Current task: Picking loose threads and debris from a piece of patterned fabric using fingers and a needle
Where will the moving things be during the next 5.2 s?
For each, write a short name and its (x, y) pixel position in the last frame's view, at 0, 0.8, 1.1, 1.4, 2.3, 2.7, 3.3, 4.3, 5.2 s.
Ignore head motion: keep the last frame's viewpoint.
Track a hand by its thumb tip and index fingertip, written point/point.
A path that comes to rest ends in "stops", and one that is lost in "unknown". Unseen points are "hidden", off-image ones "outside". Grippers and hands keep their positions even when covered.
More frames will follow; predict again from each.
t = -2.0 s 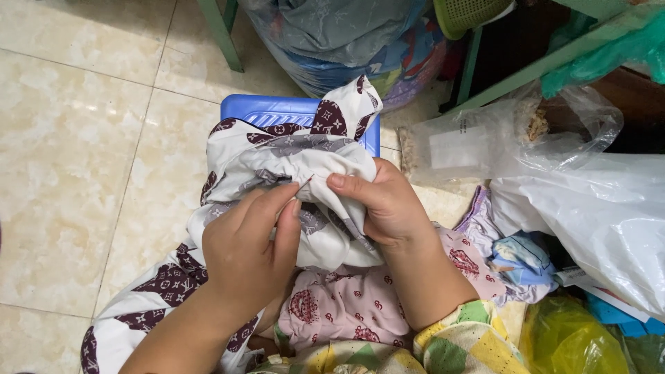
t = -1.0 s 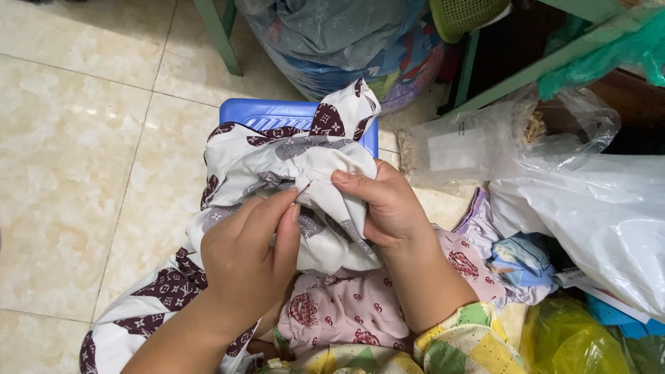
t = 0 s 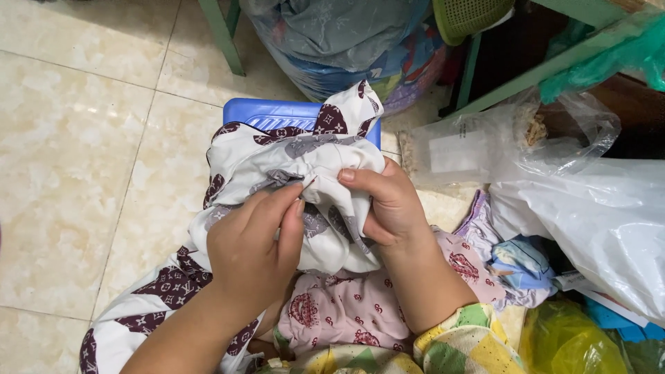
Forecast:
seam ripper with cream handle: (302, 191) (236, 193) (301, 194) (297, 194) (294, 197) (288, 194) (293, 192) (276, 205) (244, 194)
left hand: (296, 204)/(296, 186) (238, 199)/(233, 180) (292, 208)/(295, 191) (290, 207)/(293, 189) (290, 207)/(292, 191) (283, 202)/(286, 187) (286, 203)/(288, 189) (296, 194)/(299, 190) (274, 184)/(265, 184)
right hand: (348, 180)/(337, 158) (351, 181)/(336, 155) (351, 182)/(340, 156) (349, 183)/(337, 157) (352, 184)/(339, 155) (351, 185)/(340, 155) (349, 185)/(339, 158) (326, 189)/(324, 174) (330, 186)/(333, 158)

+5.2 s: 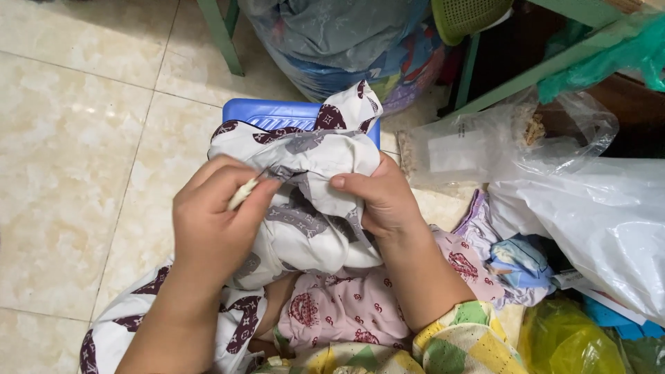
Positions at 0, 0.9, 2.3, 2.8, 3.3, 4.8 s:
seam ripper with cream handle: (246, 190) (271, 198) (281, 242) (238, 172) (223, 174) (222, 223)
left hand: (276, 180)/(267, 180) (280, 201)/(282, 183) (290, 252)/(298, 250) (266, 182)/(271, 179) (256, 173)/(258, 172) (229, 224)/(230, 207)
right hand: (331, 183)/(335, 156) (341, 192)/(337, 154) (333, 193)/(326, 164) (343, 183)/(350, 154) (329, 182)/(333, 169) (344, 177)/(329, 155)

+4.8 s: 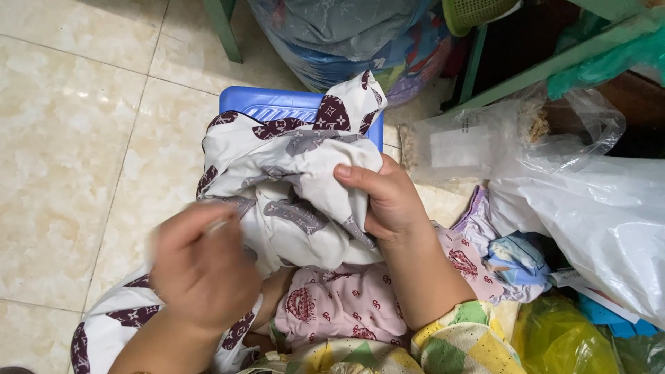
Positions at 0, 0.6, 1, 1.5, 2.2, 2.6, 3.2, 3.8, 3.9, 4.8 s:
seam ripper with cream handle: (216, 224) (290, 199) (287, 200) (290, 199) (291, 201) (282, 201) (286, 204) (288, 203) (288, 203) (241, 207)
left hand: (223, 225)/(224, 208) (296, 202)/(294, 187) (296, 202)/(295, 188) (297, 204)/(296, 190) (296, 206)/(297, 192) (292, 202)/(291, 185) (293, 208)/(292, 193) (296, 207)/(294, 193) (296, 207)/(295, 193) (246, 215)/(248, 196)
right hand: (343, 176)/(329, 153) (346, 178)/(338, 149) (345, 179)/(339, 147) (344, 180)/(338, 149) (346, 183)/(339, 149) (344, 183)/(338, 150) (354, 183)/(342, 149) stops

